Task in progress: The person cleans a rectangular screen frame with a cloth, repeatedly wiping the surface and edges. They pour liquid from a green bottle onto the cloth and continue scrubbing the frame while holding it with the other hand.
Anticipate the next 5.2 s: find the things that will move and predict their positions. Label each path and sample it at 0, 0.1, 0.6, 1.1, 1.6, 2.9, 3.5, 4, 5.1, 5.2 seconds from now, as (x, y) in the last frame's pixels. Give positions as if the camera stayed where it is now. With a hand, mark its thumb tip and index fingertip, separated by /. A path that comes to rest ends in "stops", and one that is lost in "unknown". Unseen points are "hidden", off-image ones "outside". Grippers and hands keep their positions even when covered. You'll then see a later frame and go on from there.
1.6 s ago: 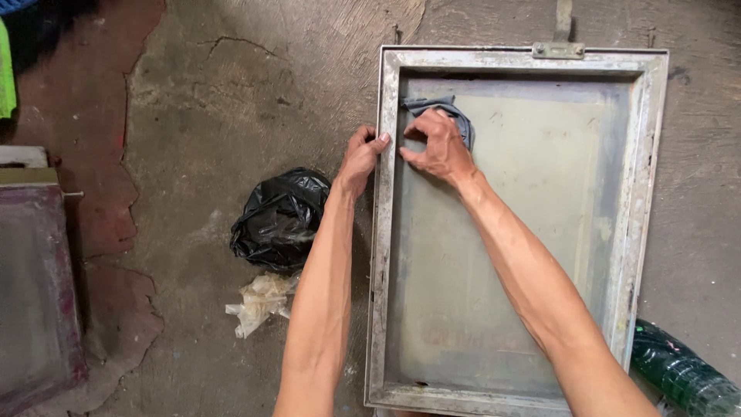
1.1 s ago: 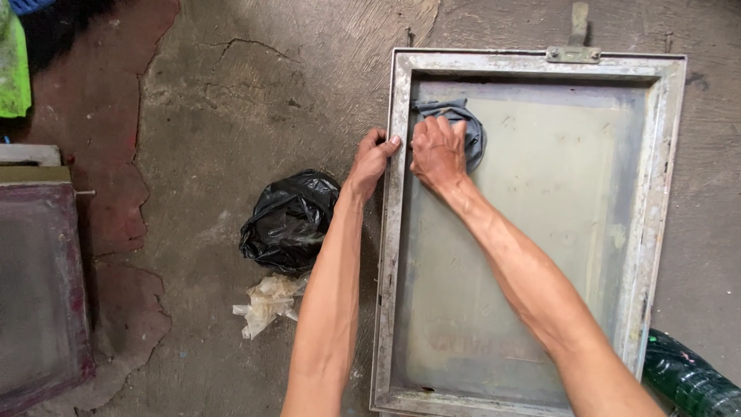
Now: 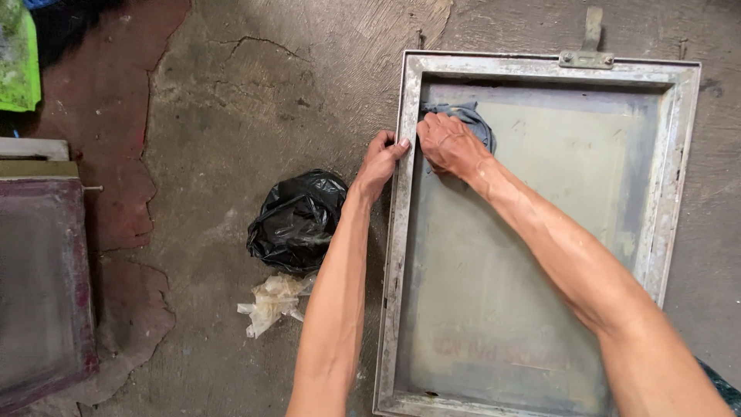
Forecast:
grey-blue cloth: (470, 125) (470, 125) (470, 125) (470, 125) (470, 125) (461, 132) (447, 133) (454, 137) (472, 338) (472, 338)
left hand: (407, 141)/(404, 142) (409, 139)/(406, 142) (395, 142)/(392, 120) (432, 177)/(428, 172) (414, 176)/(417, 180) (271, 312)/(273, 304) (276, 320)/(273, 318) (274, 313)/(276, 311) (403, 349)/(415, 343) (403, 356)/(413, 352)
right hand: (426, 145)/(433, 139) (430, 135)/(434, 135) (432, 139)/(435, 142) (418, 174)/(425, 181) (424, 176)/(428, 184) (448, 145)/(454, 122) (447, 147)/(427, 139) (438, 177)/(421, 149) (542, 404)/(537, 394) outside

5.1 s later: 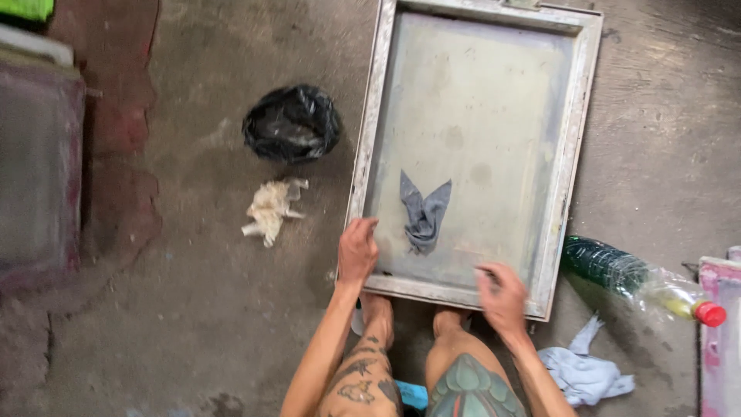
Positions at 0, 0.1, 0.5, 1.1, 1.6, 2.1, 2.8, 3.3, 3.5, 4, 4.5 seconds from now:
grey-blue cloth: (424, 215) (424, 215) (424, 215) (424, 215) (424, 215) (424, 215) (424, 215) (422, 212) (415, 205) (415, 201) (388, 198)
green plastic bottle with red cap: (639, 279) (639, 279) (639, 279) (633, 257) (537, 280) (517, 278) (638, 306) (620, 316) stops
left hand: (368, 226)/(378, 222) (368, 229)/(376, 226) (284, 234)/(291, 242) (271, 228)/(278, 233) (264, 229)/(261, 230) (262, 227)/(260, 228) (246, 229)/(230, 221) (347, 224)/(351, 230) stops
right hand: (479, 274)/(476, 266) (538, 301)/(540, 294) (612, 303)/(625, 302) (619, 252)/(664, 237) (505, 277)/(510, 241) (484, 265)/(505, 244) (636, 301)/(687, 303) (425, 223)/(435, 205) (409, 222)/(417, 201) (417, 218)/(419, 201) (384, 205)/(381, 193)

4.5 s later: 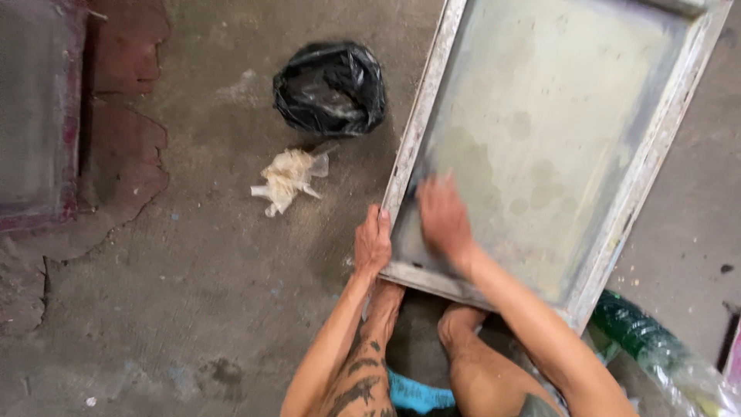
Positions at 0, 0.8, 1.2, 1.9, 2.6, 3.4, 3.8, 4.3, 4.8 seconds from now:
grey-blue cloth: (428, 191) (427, 169) (425, 157) hidden hidden (411, 192) (414, 182) (417, 169) (406, 212)
right hand: (424, 199)/(422, 184) (407, 200)/(410, 184) (419, 163)/(419, 165) (427, 124)/(428, 122) (417, 154)/(419, 153) (406, 198)/(406, 196) (410, 196)/(406, 193) (406, 174)/(408, 173) (390, 238)/(388, 232)

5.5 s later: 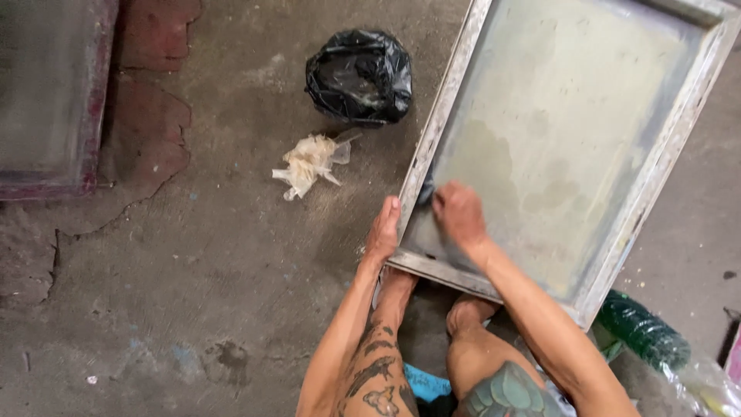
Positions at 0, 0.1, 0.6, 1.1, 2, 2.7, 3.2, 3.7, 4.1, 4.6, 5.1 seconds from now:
grey-blue cloth: (428, 193) (430, 196) (431, 188) (432, 182) (442, 172) (440, 173) (439, 177) (458, 134) (456, 133) (451, 146) (447, 151)
right hand: (435, 202)/(439, 198) (428, 217)/(425, 219) (425, 216)/(424, 209) (430, 196)/(433, 196) (434, 176)/(439, 181) (424, 199)/(429, 198) (421, 207)/(429, 206) (463, 132)/(465, 136) (456, 149)/(450, 148) (442, 173)/(440, 178) (439, 179)/(436, 181)

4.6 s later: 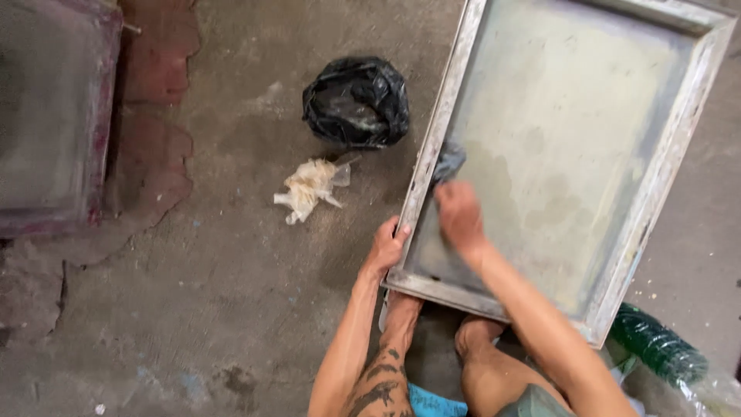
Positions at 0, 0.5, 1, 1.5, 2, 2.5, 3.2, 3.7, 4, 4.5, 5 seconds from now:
grey-blue cloth: (449, 164) (446, 170) (454, 162) (445, 180) (440, 190) (440, 190) (441, 193) (451, 171) (451, 176) (447, 188) (440, 201)
right hand: (442, 192)/(440, 197) (440, 197)/(436, 199) (436, 198)/(437, 203) (437, 208)/(434, 207) (422, 221)/(429, 212) (426, 218)/(432, 213) (421, 230)/(428, 226) (437, 185)/(443, 188) (436, 200)/(441, 199) (435, 215)/(431, 213) (425, 242)/(423, 238)

